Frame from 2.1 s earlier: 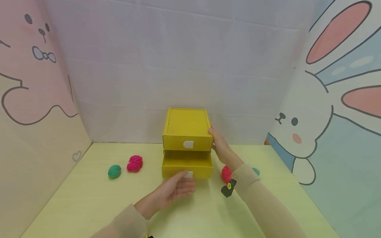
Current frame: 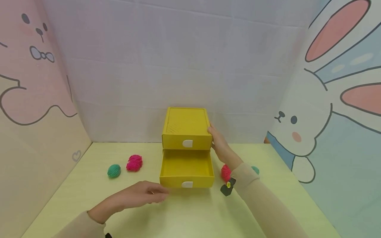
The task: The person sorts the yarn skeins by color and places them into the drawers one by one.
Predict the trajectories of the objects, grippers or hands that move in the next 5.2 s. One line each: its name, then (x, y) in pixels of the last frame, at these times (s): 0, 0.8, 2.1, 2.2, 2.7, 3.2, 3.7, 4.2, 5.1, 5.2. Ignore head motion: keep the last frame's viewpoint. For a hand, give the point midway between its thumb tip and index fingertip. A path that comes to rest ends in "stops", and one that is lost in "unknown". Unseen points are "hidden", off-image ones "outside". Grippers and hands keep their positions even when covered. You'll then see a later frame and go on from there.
magenta yarn skein: (135, 163) (135, 163) (137, 162) (138, 163) (140, 162) (147, 156) (164, 155) (183, 161) (197, 167) (197, 167)
left hand: (165, 195) (138, 164) (139, 163) (140, 164) (143, 164) (151, 159) (167, 158) (187, 164) (200, 169) (200, 170)

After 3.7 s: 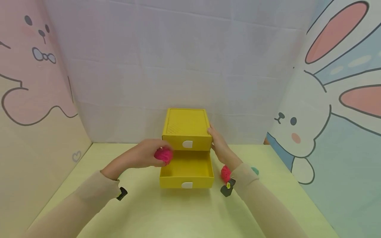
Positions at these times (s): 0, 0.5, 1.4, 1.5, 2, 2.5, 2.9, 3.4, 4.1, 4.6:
magenta yarn skein: (164, 155) (183, 161) (197, 168) (197, 168) (199, 170) (195, 171) stops
left hand: (168, 159) (187, 165) (200, 170) (200, 170) (203, 171) (200, 164) (194, 151) (175, 124) (164, 121) (166, 122)

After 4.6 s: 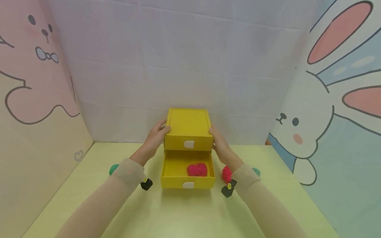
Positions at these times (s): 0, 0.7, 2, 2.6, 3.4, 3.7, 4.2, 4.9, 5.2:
bright red-pink yarn skein: (227, 175) (227, 175) (229, 173) (225, 166) (223, 166) (226, 167) (231, 160) (207, 159) (197, 160)
right hand: (209, 125) (210, 132) (230, 171) (225, 171) (225, 169) (228, 169) (231, 162) (208, 161) (199, 162)

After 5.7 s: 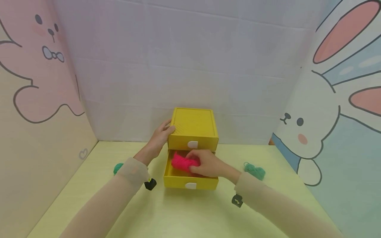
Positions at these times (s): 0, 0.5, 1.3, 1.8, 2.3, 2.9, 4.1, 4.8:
right hand: (186, 165) (180, 166) (180, 169) (191, 164) (210, 160) (221, 169) (203, 197) (189, 186)

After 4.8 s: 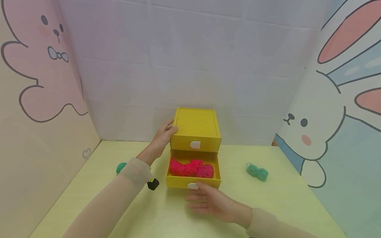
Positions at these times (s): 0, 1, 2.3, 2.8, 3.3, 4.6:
yellow middle drawer with white handle: (193, 179) (194, 167) (194, 157) stops
right hand: (191, 186) (192, 173) (192, 160) (192, 159) (192, 160) (196, 172)

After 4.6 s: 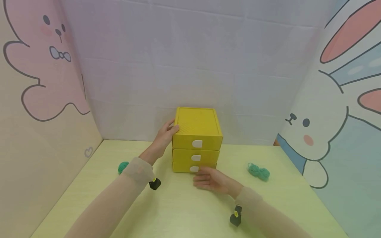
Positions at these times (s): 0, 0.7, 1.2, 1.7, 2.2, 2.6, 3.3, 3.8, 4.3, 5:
yellow bottom drawer with white handle: (194, 167) (194, 167) (194, 168) (195, 172) (195, 178) (195, 180) (194, 186) stops
right hand: (197, 172) (192, 171) (192, 173) (193, 179) (194, 186) (193, 187) (192, 195) (193, 198) (200, 208) (234, 197)

